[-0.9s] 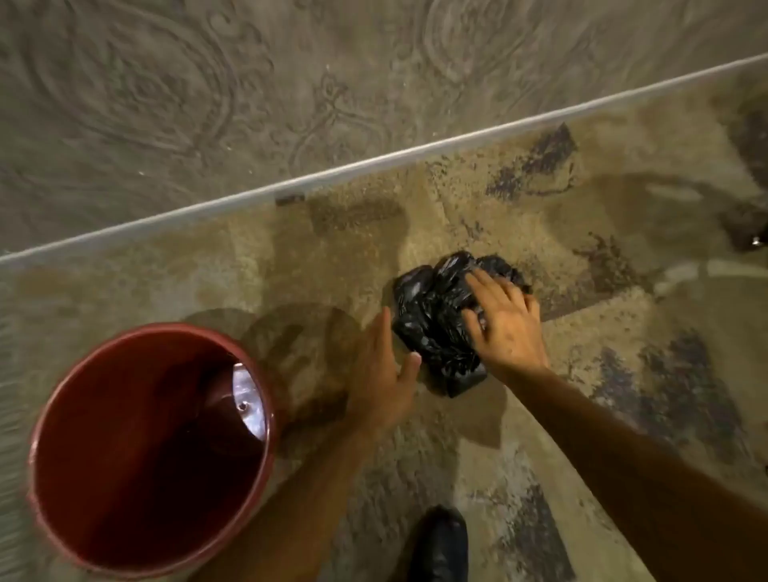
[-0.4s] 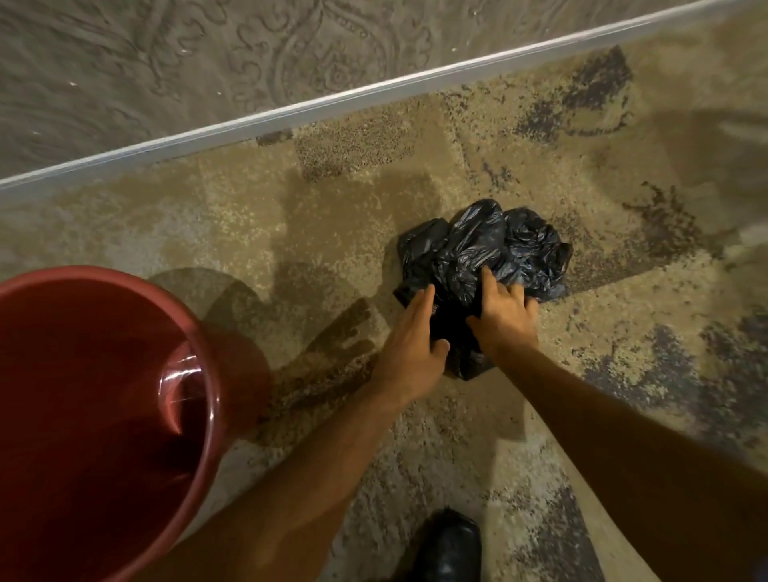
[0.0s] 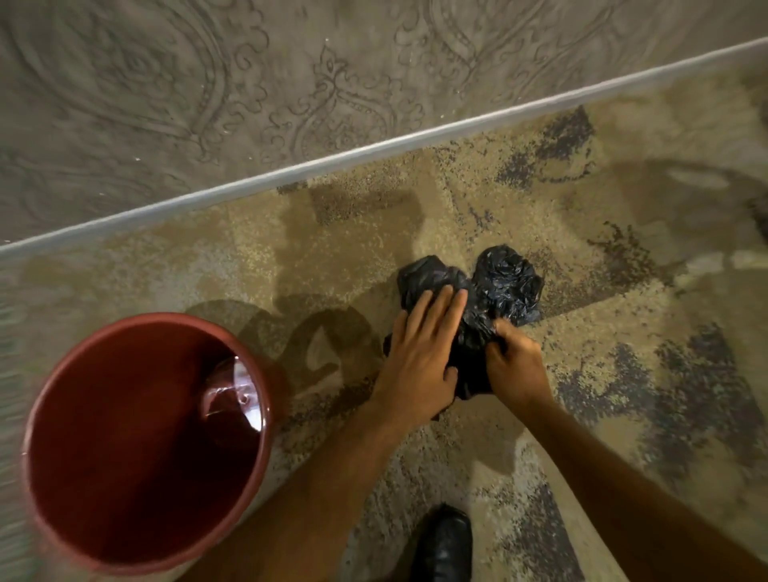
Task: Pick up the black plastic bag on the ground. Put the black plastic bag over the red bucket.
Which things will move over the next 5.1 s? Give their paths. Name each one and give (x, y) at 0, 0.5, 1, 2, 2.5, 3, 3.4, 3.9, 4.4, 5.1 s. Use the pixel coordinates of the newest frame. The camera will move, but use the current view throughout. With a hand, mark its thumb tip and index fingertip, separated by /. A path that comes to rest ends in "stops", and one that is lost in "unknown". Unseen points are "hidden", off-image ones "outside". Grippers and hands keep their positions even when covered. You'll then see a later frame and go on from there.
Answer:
black plastic bag: (470, 342) (475, 416) (389, 384) (325, 457) outside (17, 498) (25, 455) outside outside (128, 406)
left hand: (452, 366)/(457, 290) (421, 292)/(426, 265) (262, 241)/(295, 232) (339, 380)/(340, 370) (284, 421)/(287, 401) outside outside outside outside (11, 434)/outside
right hand: (495, 344)/(473, 340) (522, 285)/(513, 287) (473, 416)/(480, 318) (380, 501)/(379, 488) (356, 392)/(322, 396) (271, 448)/(316, 248) (323, 467)/(220, 400) (295, 563)/(250, 506) (251, 459)/(206, 491) (235, 362)/(222, 283)

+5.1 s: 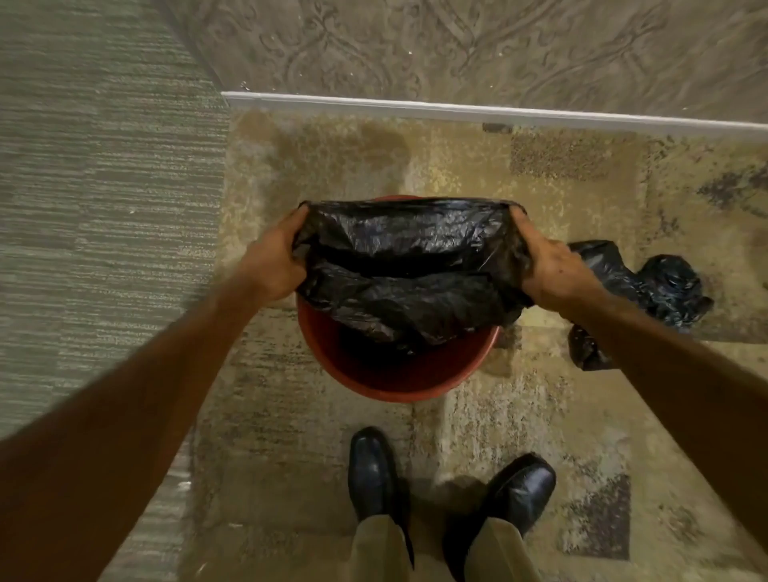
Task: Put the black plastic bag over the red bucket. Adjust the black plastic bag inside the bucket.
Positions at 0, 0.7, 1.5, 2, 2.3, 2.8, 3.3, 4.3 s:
black plastic bag: (410, 270) (402, 278) (402, 310) (403, 300) stops
left hand: (306, 257)/(303, 205) (304, 316)/(307, 269) (337, 374)/(345, 368) (309, 312)/(320, 277) (389, 340)/(384, 294) (385, 295)/(381, 277) (391, 282)/(386, 255) (325, 302)/(301, 269)
right hand: (502, 268)/(519, 200) (500, 312)/(500, 291) (462, 382)/(455, 366) (476, 303)/(469, 272) (420, 316)/(404, 289) (391, 326)/(397, 318) (398, 354)/(410, 346) (498, 301)/(510, 273)

